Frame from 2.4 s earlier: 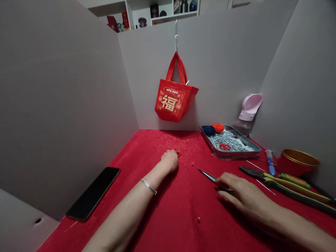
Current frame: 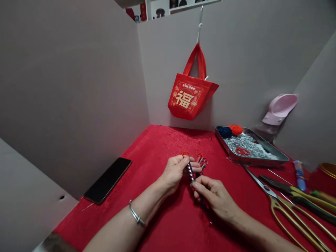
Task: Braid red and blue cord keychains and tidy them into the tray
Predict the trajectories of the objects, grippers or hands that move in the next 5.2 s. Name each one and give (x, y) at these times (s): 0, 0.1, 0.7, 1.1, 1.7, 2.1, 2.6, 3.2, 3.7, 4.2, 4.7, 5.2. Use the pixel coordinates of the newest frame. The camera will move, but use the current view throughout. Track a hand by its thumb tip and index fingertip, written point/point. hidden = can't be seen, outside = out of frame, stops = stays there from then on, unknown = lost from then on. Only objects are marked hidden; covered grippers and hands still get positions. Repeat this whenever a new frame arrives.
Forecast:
bunch of red and blue braided keychains: (194, 172) (193, 171) (180, 172) (176, 175) (179, 179) (182, 172) (190, 165) (195, 167) (199, 170) (204, 177) (197, 178) (198, 176)
left hand: (191, 156)/(193, 159) (188, 156)/(192, 159) (183, 158)/(183, 157) (182, 158)/(178, 158) (189, 160)/(189, 159) (191, 159)/(188, 156) (201, 168)/(197, 168) (203, 169)/(204, 176) (206, 173)/(206, 180) (207, 179)/(204, 188) (203, 166)/(202, 179) (202, 167)/(203, 176)
right hand: (193, 181)/(196, 194) (192, 181)/(196, 193) (215, 156)/(213, 156) (194, 160)/(196, 164) (194, 165)/(196, 166) (192, 171)/(191, 165) (199, 155)/(203, 166) (201, 155)/(209, 167) (201, 158)/(211, 168) (201, 162)/(211, 173) (207, 164)/(208, 168) (202, 164)/(205, 171)

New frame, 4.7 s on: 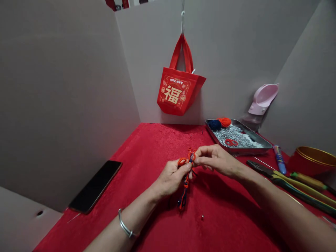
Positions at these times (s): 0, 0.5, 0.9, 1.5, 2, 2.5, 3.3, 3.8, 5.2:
bunch of red and blue braided keychains: (186, 175) (188, 173) (185, 172) (184, 171) (183, 179) (180, 177) (168, 175) (168, 175) (164, 172)
left hand: (191, 163)/(191, 176) (191, 163)/(193, 172) (191, 166)/(187, 163) (194, 169)/(192, 167) (192, 164)/(192, 169) (193, 173)/(192, 163) (167, 147)/(170, 156) (177, 155)/(173, 151) (173, 151)/(173, 149)
right hand: (196, 161)/(197, 164) (191, 161)/(195, 167) (189, 162)/(193, 167) (188, 158)/(190, 162) (188, 157)/(190, 160) (184, 158)/(188, 165) (199, 151)/(202, 158) (188, 162)/(197, 163) (180, 161)/(182, 169)

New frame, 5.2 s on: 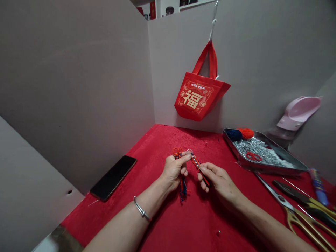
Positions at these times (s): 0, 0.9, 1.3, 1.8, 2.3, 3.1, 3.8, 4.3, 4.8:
bunch of red and blue braided keychains: (181, 175) (181, 176) (177, 173) (181, 178) (183, 176) (184, 181) (180, 178) (183, 177) (189, 169)
beaded braided cord keychain: (198, 167) (197, 166) (191, 167) (198, 169) (220, 162) (196, 169) (193, 169) (195, 172) (197, 170)
left hand: (192, 155)/(191, 153) (190, 151)/(190, 156) (187, 150)/(184, 155) (193, 155)/(194, 159) (183, 157)/(187, 158) (192, 155)/(190, 159) (191, 157)/(187, 158) (196, 160)/(195, 159) (201, 165)/(194, 157)
right hand: (198, 166)/(200, 175) (198, 172)/(198, 166) (195, 177)/(199, 187) (197, 171)/(195, 169) (216, 158)/(218, 158) (197, 174)/(199, 180) (196, 177)/(198, 186) (194, 181)/(199, 186) (205, 162)/(202, 159)

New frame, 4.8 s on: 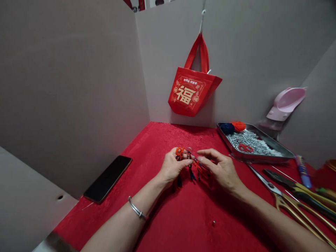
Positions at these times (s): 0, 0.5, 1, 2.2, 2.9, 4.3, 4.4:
bunch of red and blue braided keychains: (184, 165) (193, 162) (178, 173) (176, 172) (184, 171) (188, 174) (188, 174)
beaded braided cord keychain: (193, 160) (193, 160) (192, 160) (186, 162) hidden hidden hidden
left hand: (195, 160)/(188, 153) (195, 161)/(192, 154) (182, 158)/(182, 157) (182, 152)/(180, 153) (177, 152)/(186, 151) (186, 157)/(194, 155) (186, 156)/(192, 154)
right hand: (199, 157)/(196, 154) (200, 159)/(198, 157) (197, 159)/(200, 162) (192, 168)/(192, 170) (192, 168)/(195, 173) (192, 169)/(192, 167) (191, 168)/(191, 166)

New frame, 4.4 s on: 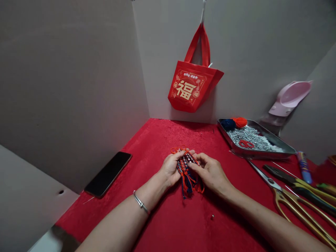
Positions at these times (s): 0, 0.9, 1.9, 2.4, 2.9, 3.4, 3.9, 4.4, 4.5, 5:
bunch of red and blue braided keychains: (187, 170) (186, 172) (197, 170) (203, 161) (193, 140) (205, 150) (207, 158) (202, 161) stops
left hand: (185, 152)/(192, 150) (187, 154)/(190, 152) (205, 155)/(207, 151) (205, 142)/(210, 144) (198, 117)/(202, 120) (207, 126)/(213, 128) (215, 134)/(220, 137) (205, 148)/(211, 145) (206, 148)/(211, 148) (204, 143)/(213, 145)
right hand: (191, 163)/(190, 162) (193, 162)/(193, 162) (188, 174)/(192, 182) (195, 167)/(199, 174) (207, 166)/(199, 158) (214, 146)/(200, 150) (207, 153)/(196, 162) (198, 159)/(191, 162) (198, 159)/(194, 161) (200, 161)/(196, 162)

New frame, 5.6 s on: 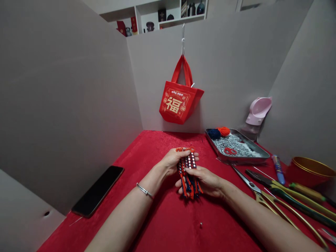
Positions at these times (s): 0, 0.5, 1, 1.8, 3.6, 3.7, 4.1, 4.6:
gold-handled scissors: (262, 195) (262, 195) (262, 195) (262, 195) (262, 195) (262, 195) (262, 195) (243, 195)
bunch of red and blue braided keychains: (189, 171) (189, 172) (189, 171) (190, 160) (233, 145) stops
left hand: (192, 152)/(194, 152) (193, 154)/(194, 152) (189, 152)/(190, 150) (189, 148)/(194, 147) (191, 157)/(191, 158) (191, 158)/(191, 158) (192, 160)/(191, 160) (192, 161)/(192, 161)
right hand: (185, 169)/(181, 173) (185, 172)/(179, 176) (187, 162)/(180, 167) (187, 167)/(194, 173) (244, 147)/(242, 143) unknown

